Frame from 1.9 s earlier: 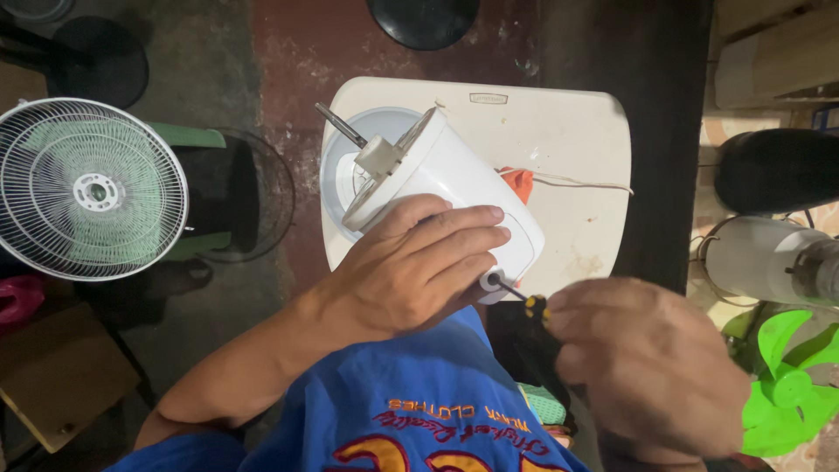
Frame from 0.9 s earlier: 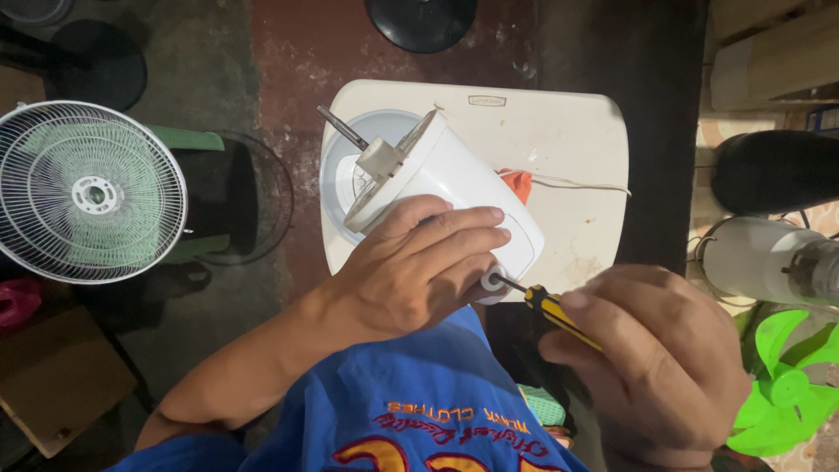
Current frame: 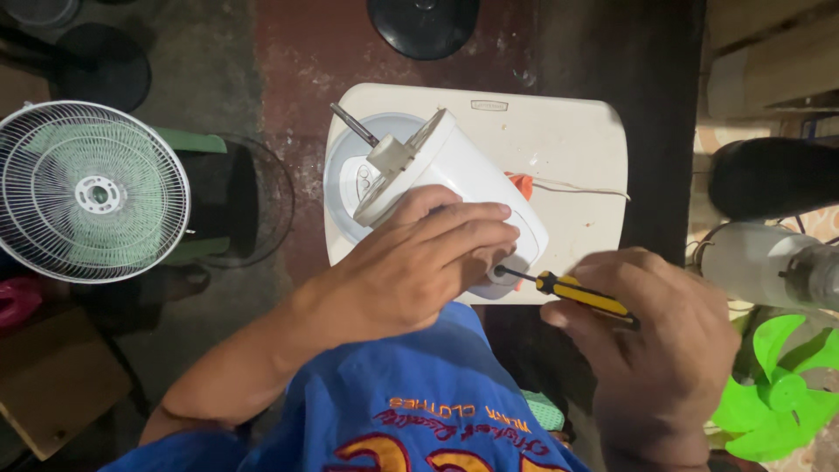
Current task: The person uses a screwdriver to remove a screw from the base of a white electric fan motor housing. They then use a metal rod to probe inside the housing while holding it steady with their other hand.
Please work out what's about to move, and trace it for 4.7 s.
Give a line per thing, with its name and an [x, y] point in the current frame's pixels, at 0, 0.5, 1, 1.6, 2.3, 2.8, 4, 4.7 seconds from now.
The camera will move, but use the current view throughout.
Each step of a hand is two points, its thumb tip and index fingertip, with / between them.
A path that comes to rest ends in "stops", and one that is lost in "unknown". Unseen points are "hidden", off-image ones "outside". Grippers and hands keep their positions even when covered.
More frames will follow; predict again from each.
yellow and black screwdriver: [564, 287] [571, 290] [573, 300] [574, 281] [574, 279] [563, 294] [546, 298] [527, 294]
white fan motor housing: [454, 191] [456, 200] [462, 206] [457, 215] [462, 221] [457, 217] [448, 198] [441, 198]
left hand: [466, 273]/[487, 256] [466, 264]/[501, 240] [478, 262]/[493, 257] [464, 257]/[494, 254] [474, 251]/[504, 248] [506, 282]/[508, 249] [485, 289]/[495, 256] [492, 291]/[489, 260]
right hand: [542, 305]/[589, 286] [543, 300]/[610, 268] [568, 308]/[599, 264] [550, 279]/[594, 257] [535, 284]/[593, 267] [539, 300]/[576, 271] [575, 353]/[581, 304] [519, 326]/[560, 294]

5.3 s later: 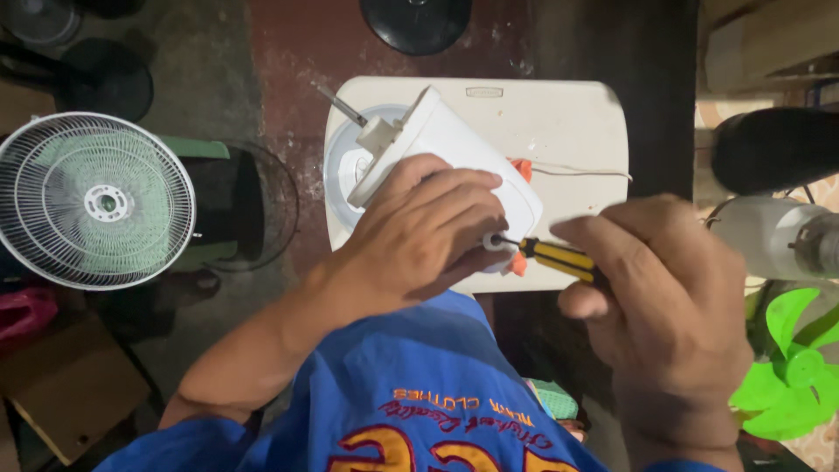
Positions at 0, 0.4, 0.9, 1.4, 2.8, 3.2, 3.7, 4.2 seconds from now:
yellow and black screwdriver: [545, 253] [543, 266] [556, 266] [523, 265] hidden hidden hidden hidden
left hand: [511, 260]/[496, 224] [499, 259]/[502, 227] [508, 268]/[509, 225] [517, 260]/[497, 225] [459, 206]/[477, 164] [465, 281]/[489, 194] [478, 255]/[484, 201] [470, 272]/[487, 216]
right hand: [538, 282]/[571, 220] [537, 281]/[576, 269] [560, 279]/[579, 252] [536, 268]/[532, 270] [473, 237]/[490, 222] [475, 226]/[495, 219] [474, 236]/[494, 233] [476, 251]/[497, 240]

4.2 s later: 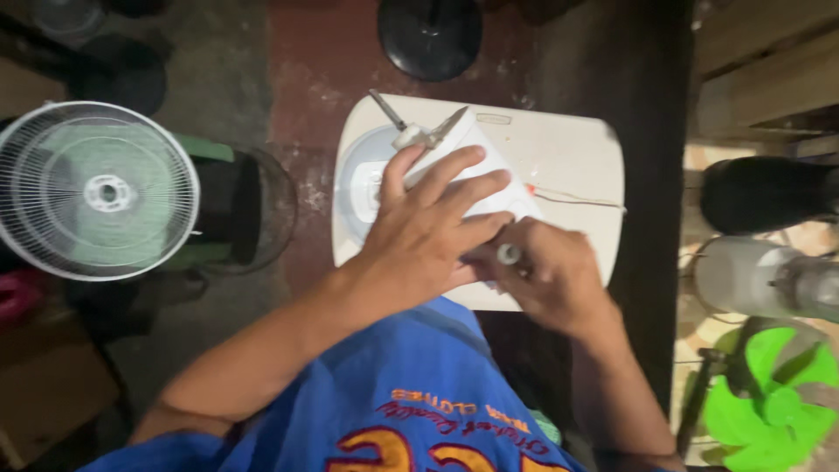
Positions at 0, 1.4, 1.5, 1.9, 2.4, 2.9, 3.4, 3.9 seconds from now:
yellow and black screwdriver: hidden hidden hidden [667, 257] [609, 301] [522, 246] [514, 245] [546, 259]
left hand: [482, 275]/[503, 222] [484, 275]/[517, 220] [485, 276]/[514, 226] [489, 269]/[503, 238] [474, 266]/[498, 243] [487, 265]/[500, 240] [483, 268]/[499, 244] [489, 270]/[490, 249]
right hand: [488, 256]/[509, 246] [492, 290]/[496, 249] [494, 290]/[494, 249] [665, 265]/[673, 238] [705, 338]/[705, 344] [539, 316]/[588, 292] [523, 325]/[549, 304] [526, 294]/[552, 250]

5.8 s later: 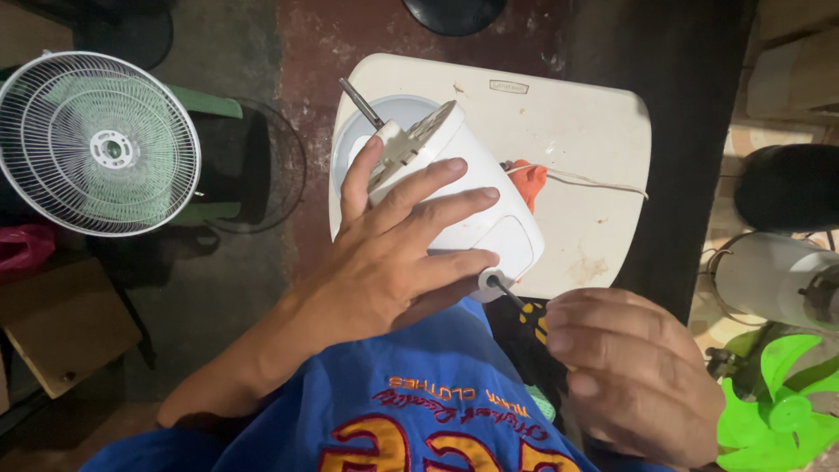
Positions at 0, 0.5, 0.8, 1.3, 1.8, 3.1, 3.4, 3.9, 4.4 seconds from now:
yellow and black screwdriver: [535, 319] [534, 315] [540, 313] [539, 305] [538, 299] [615, 313] [612, 313] [599, 307] [594, 307]
white fan motor housing: [456, 198] [458, 198] [458, 196] [458, 197] [456, 199] [491, 212] [503, 213] [514, 225] [501, 231]
left hand: [472, 287]/[490, 266] [475, 281]/[494, 260] [479, 289]/[492, 268] [481, 285]/[485, 262] [474, 283]/[493, 273] [496, 279]/[532, 269] [505, 279]/[536, 268] [490, 303]/[542, 283] [504, 287]/[524, 270]
right hand: [560, 392]/[584, 372] [553, 377]/[575, 352] [552, 342]/[583, 350] [556, 336]/[588, 353] [560, 330]/[573, 335] [635, 319]/[679, 327] [628, 320]/[673, 325] [604, 308]/[647, 310] [606, 312]/[645, 310]

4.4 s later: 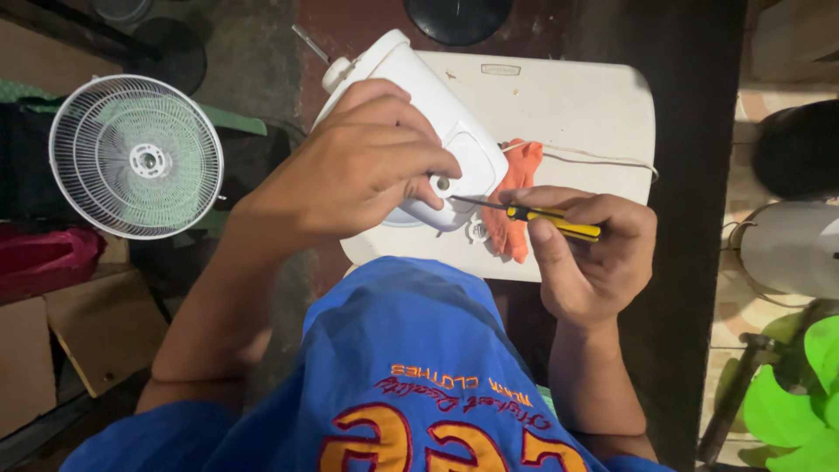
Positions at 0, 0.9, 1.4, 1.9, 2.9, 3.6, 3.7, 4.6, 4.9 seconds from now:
yellow and black screwdriver: [530, 215] [521, 224] [522, 233] [527, 232] [514, 249] [536, 214] stops
left hand: [428, 192]/[444, 171] [449, 211]/[447, 173] [440, 205]/[443, 180] [444, 191]/[445, 164] [437, 206]/[459, 169] [432, 185]/[459, 156] [432, 187]/[459, 158] [436, 181]/[464, 161] [432, 175]/[465, 166]
right hand: [542, 220]/[582, 212] [547, 221]/[586, 219] [548, 220]/[583, 227] [553, 221]/[589, 229] [517, 259]/[551, 275] [534, 230]/[559, 234] [530, 227]/[557, 230] [537, 227]/[553, 224] [530, 230]/[550, 230]

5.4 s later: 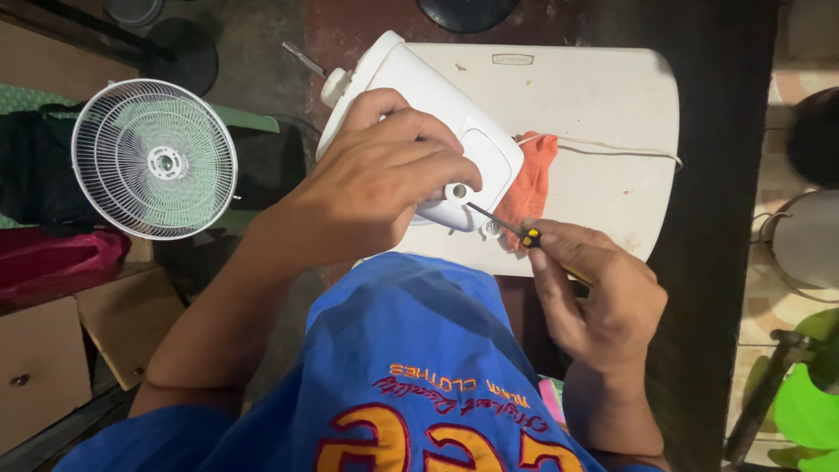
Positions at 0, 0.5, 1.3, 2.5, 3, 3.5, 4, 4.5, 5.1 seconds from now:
yellow and black screwdriver: [534, 240] [594, 263] hidden hidden [490, 219] stops
long metal rod: hidden hidden hidden hidden [524, 225] [546, 227] [554, 219] [562, 215] [555, 211]
white fan motor housing: [421, 128] [421, 135] [421, 135] [421, 135] [422, 127] [429, 112] [430, 112] [429, 112] [429, 119]
left hand: [435, 197]/[469, 185] [496, 335]/[509, 322] [452, 267]/[461, 252] [446, 262]/[446, 247] [437, 214]/[452, 146] [455, 176]/[471, 156] [448, 177]/[463, 155] [445, 165]/[464, 156] [457, 177]/[474, 163]
right hand: [535, 240]/[558, 240] [615, 252]/[614, 257] [489, 213]/[480, 199] [497, 216]/[484, 199] [590, 273]/[573, 234] [617, 269]/[597, 227] [617, 261]/[602, 210] [620, 252]/[590, 208] [619, 255]/[587, 218]

